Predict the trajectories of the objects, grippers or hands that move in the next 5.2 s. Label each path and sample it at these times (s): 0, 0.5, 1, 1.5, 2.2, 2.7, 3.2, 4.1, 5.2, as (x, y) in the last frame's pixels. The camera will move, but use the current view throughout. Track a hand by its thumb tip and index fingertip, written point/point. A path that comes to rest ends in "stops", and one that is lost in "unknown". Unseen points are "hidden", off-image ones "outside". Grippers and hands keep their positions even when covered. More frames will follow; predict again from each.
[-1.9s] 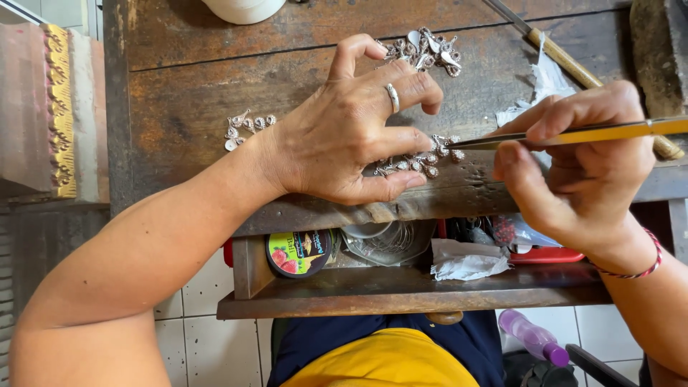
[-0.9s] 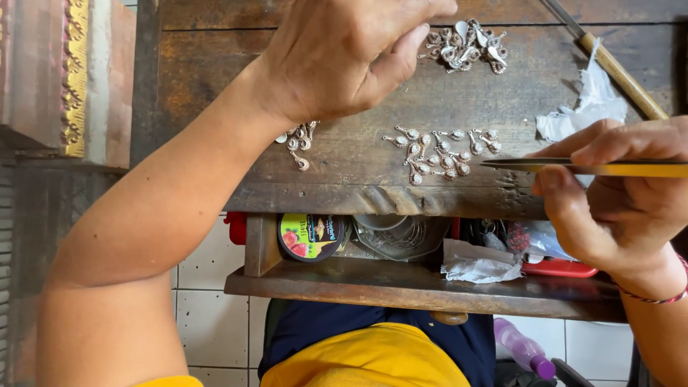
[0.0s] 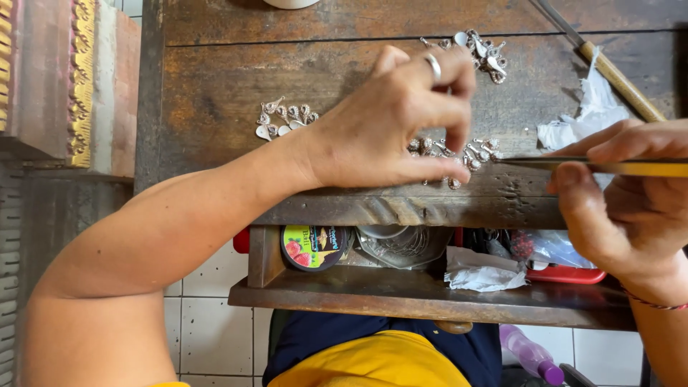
metal tweezers: (604, 167) outside outside outside outside outside outside outside (607, 166)
torn white tissue scrap: (591, 112) (591, 112) (591, 112) (591, 112) (579, 109) (570, 110) (558, 109) (551, 116) (551, 116)
left hand: (464, 182)/(446, 150) (445, 72)/(456, 57) (525, 220)/(552, 136) (531, 231)/(552, 143) (544, 141)/(547, 124) (549, 142)/(542, 128) (540, 137)/(532, 134) (476, 105)/(561, 47) (423, 110)/(411, 134)
right hand: (573, 160)/(610, 153) (649, 100)/outside (615, 116)/(631, 105) (653, 110)/outside (652, 99)/outside (673, 101)/outside (634, 117)/outside (681, 105)/outside (581, 157)/(603, 175)

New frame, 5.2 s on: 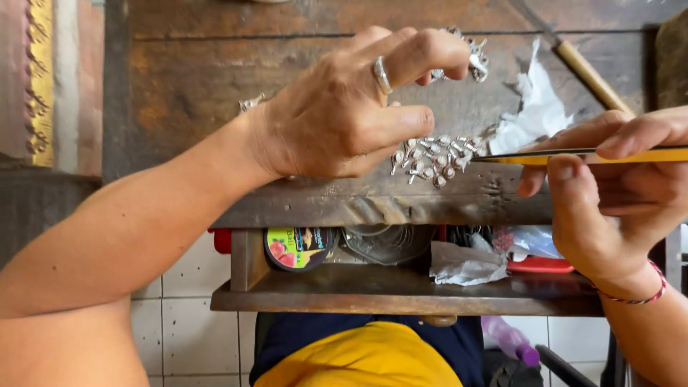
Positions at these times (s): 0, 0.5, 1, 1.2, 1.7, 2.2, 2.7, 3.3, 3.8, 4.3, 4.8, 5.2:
metal tweezers: (589, 157) (562, 172) (565, 173) (571, 171) (592, 167) (572, 169) (572, 178) (566, 188) (567, 174) (567, 173) (573, 184) (563, 209)
left hand: (410, 102)/(398, 127) (400, 175)/(395, 168) (397, 171)/(390, 166) (425, 183)/(406, 163) (432, 197)/(406, 156) (433, 211)/(403, 157) (435, 221)/(408, 168) (408, 159)/(392, 121) (396, 145)/(387, 132) (418, 155)/(398, 166) (433, 219)/(436, 171) (434, 227)/(441, 178)
right hand: (565, 149)/(586, 165) (530, 168)/(564, 179) (532, 168)/(571, 182) (539, 169)/(565, 189) (542, 167)/(598, 165) (544, 165)/(580, 181) (536, 175)/(573, 189) (528, 188)/(571, 186) (542, 174)/(582, 172) (543, 167)/(562, 183) (533, 176)/(571, 194) (505, 198)/(537, 210)

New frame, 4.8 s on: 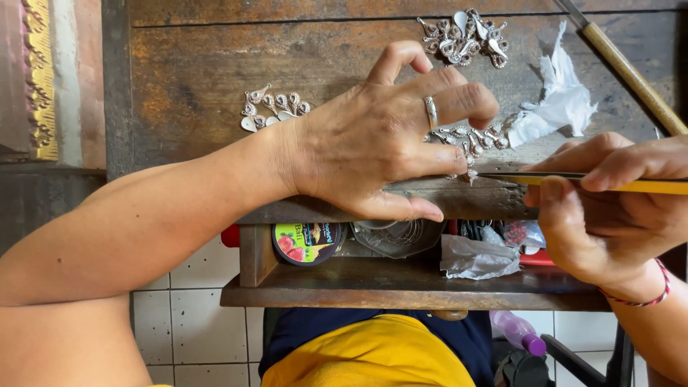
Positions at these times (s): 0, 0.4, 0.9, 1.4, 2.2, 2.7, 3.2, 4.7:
metal tweezers: (597, 182) (585, 208) (593, 190) (558, 232) (570, 209) (572, 171) (572, 181) (570, 193)
left hand: (447, 218)/(451, 168) (447, 225)/(456, 174) (455, 222)/(457, 167) (401, 176)/(389, 157) (409, 183)/(396, 158) (425, 199)/(405, 160) (430, 214)/(419, 174) (433, 223)/(408, 170)
right hand: (554, 173)/(594, 192) (522, 195)/(557, 209) (545, 185)/(589, 189) (489, 203)/(507, 215) (500, 202)/(514, 218) (530, 173)/(570, 177) (522, 186)/(563, 184) (513, 211)/(530, 215)

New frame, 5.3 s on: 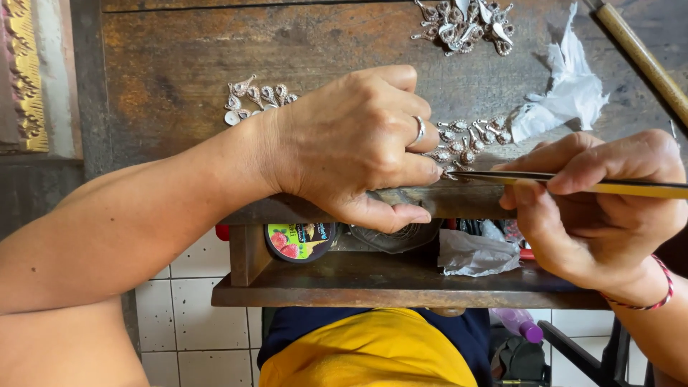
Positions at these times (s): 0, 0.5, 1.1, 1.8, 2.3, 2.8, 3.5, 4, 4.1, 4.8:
metal tweezers: (575, 183) (585, 184) (582, 195) (598, 194) (590, 225) (601, 214) (590, 164) (585, 176) (586, 179) (543, 195)
small silver teardrop pendant: hidden hidden hidden hidden hidden hidden hidden hidden (402, 143) (407, 173)
left hand: (431, 218)/(395, 172) (431, 215)/(398, 173) (430, 220)/(412, 172) (441, 227)/(453, 163) (439, 233)/(455, 167) (452, 225)/(441, 156) (365, 95)/(355, 97) (402, 143)/(379, 128) (398, 141)/(382, 139) (375, 169)/(374, 169)
right hand: (524, 184)/(572, 180) (532, 185)/(584, 180) (521, 186)/(569, 204) (540, 187)/(596, 193) (525, 211)/(570, 236) (534, 202)/(583, 220) (567, 160)/(579, 170) (551, 174)/(586, 181) (552, 179)/(585, 182) (492, 193)/(528, 205)

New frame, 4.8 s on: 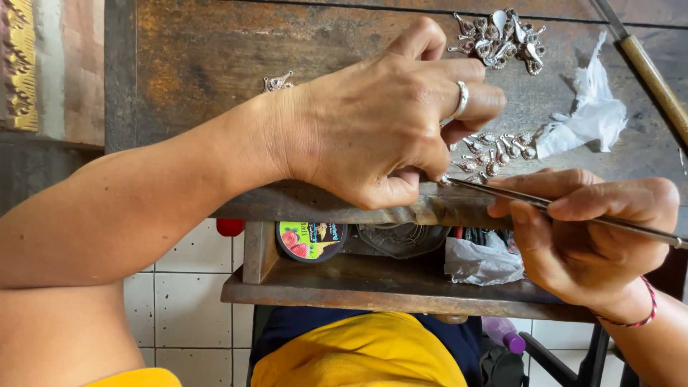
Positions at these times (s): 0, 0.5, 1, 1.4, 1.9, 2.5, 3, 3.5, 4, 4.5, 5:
metal tweezers: (570, 211) (571, 219) (574, 204) (573, 209) (574, 209) (570, 212) (572, 213) (571, 197) (560, 205) (623, 155) (686, 106)
left hand: (412, 175)/(410, 175) (423, 178)/(410, 169) (425, 187)/(413, 178) (427, 180)/(412, 175) (427, 175)/(411, 176) (422, 173)/(408, 169) (424, 172)/(403, 169) (425, 178)/(409, 166) (426, 156)/(421, 155) (413, 148)/(399, 127) (462, 128)/(453, 102)
right hand: (519, 205)/(553, 219) (522, 210)/(553, 217) (527, 208)/(568, 203) (529, 204)/(552, 217) (522, 214)/(562, 206) (526, 218)/(566, 208) (529, 219)/(566, 210) (529, 201)/(571, 193) (530, 209)/(525, 206) unknown

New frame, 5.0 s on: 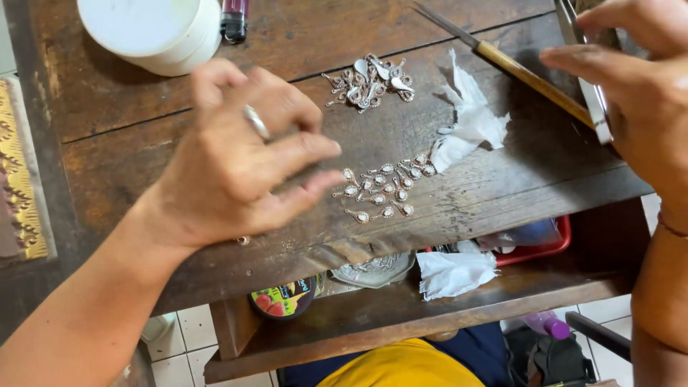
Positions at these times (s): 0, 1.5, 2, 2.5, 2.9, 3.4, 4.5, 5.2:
metal tweezers: (584, 70) hidden hidden (582, 50) stops
wooden-handled needle file: (511, 68) hidden hidden hidden (549, 316) (592, 274) (423, 136) (430, 141)
wooden drawer: (432, 299) (432, 299) (432, 299) (432, 299) (444, 292) (439, 258) (422, 265) (422, 265)
left hand: (348, 172)/(328, 155) (384, 215)/(370, 200) (369, 222)/(358, 225) (329, 250)/(326, 256) (291, 360)/(292, 358) (290, 317)/(292, 325) (289, 304)/(293, 314) (292, 305)/(293, 310)

